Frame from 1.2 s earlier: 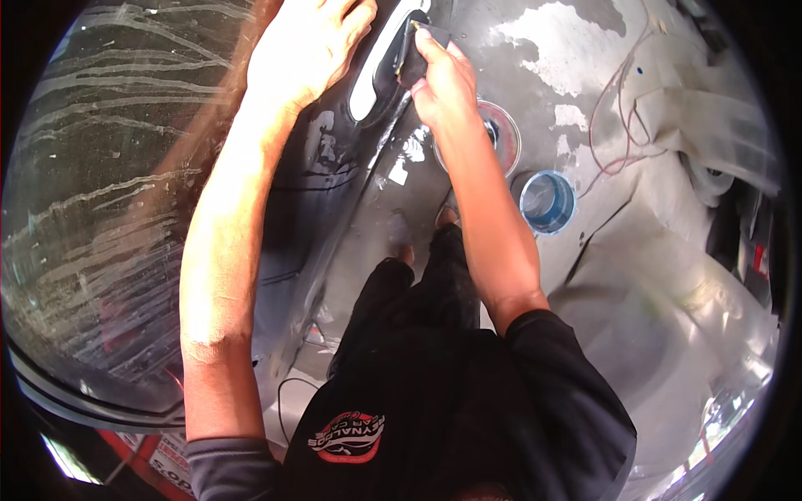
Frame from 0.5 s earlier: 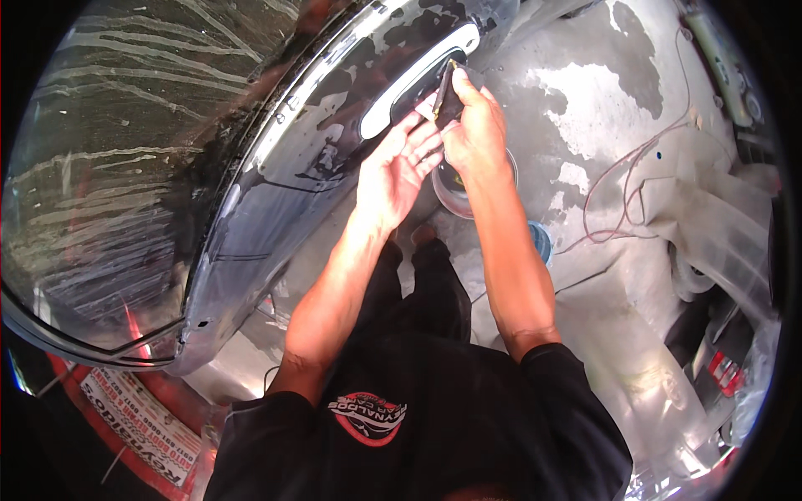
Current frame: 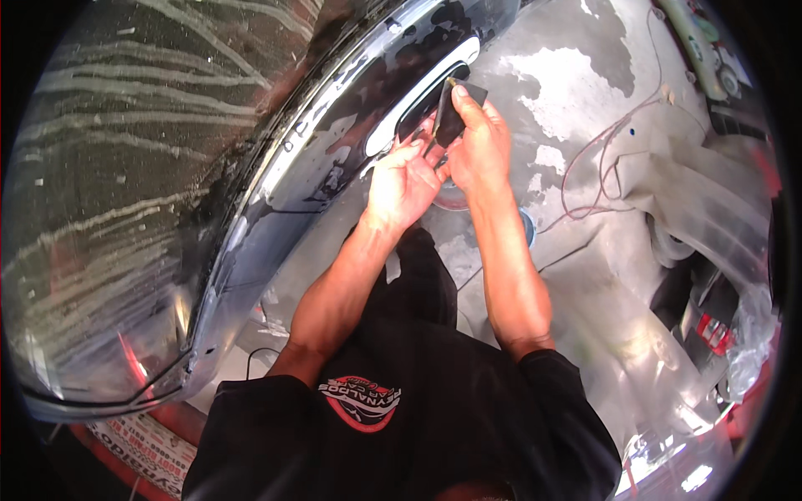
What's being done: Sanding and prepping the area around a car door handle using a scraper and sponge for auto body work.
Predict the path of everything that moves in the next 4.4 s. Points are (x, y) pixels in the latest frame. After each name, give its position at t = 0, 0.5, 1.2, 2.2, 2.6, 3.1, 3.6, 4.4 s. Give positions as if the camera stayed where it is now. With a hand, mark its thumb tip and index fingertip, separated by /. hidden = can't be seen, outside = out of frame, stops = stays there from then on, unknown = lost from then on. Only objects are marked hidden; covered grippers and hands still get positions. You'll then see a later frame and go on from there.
dark sandpaper-wrapped sponge: (456, 111) (459, 124) hidden (435, 153) (470, 115) (475, 102) (517, 87) (477, 88)
left hand: (417, 142)/(429, 122) (401, 140)/(428, 125) (401, 138)/(426, 124) (428, 178)/(435, 136) (438, 177)/(446, 139) (436, 176)/(437, 151) (433, 182)/(452, 149) (430, 175)/(444, 138)
right hand: (457, 90)/(449, 89) (463, 102)/(455, 103) (444, 149)/(424, 124) (442, 158)/(426, 128) (459, 141)/(447, 111) (479, 123)/(459, 91) (514, 101)/(503, 72) (478, 109)/(467, 79)

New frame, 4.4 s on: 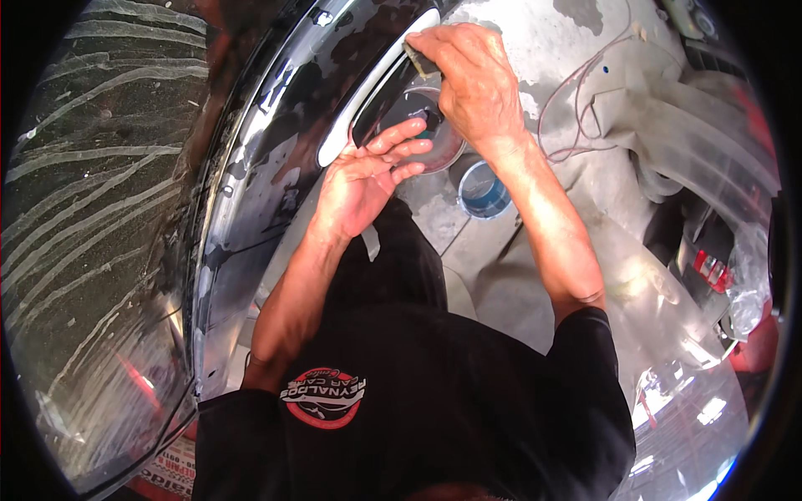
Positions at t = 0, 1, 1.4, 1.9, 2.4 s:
dark sandpaper-wrapped sponge: (421, 58) (397, 65) (406, 51) (371, 75) (456, 60)
left hand: (384, 164)/(394, 118) (382, 158)/(394, 135) (370, 156)/(387, 119) (353, 151)/(386, 122) (362, 144)/(392, 126)
right hand: (427, 81)/(408, 50) (403, 89)/(395, 51) (420, 65)/(408, 38) (393, 95)/(379, 56) (462, 71)/(447, 38)

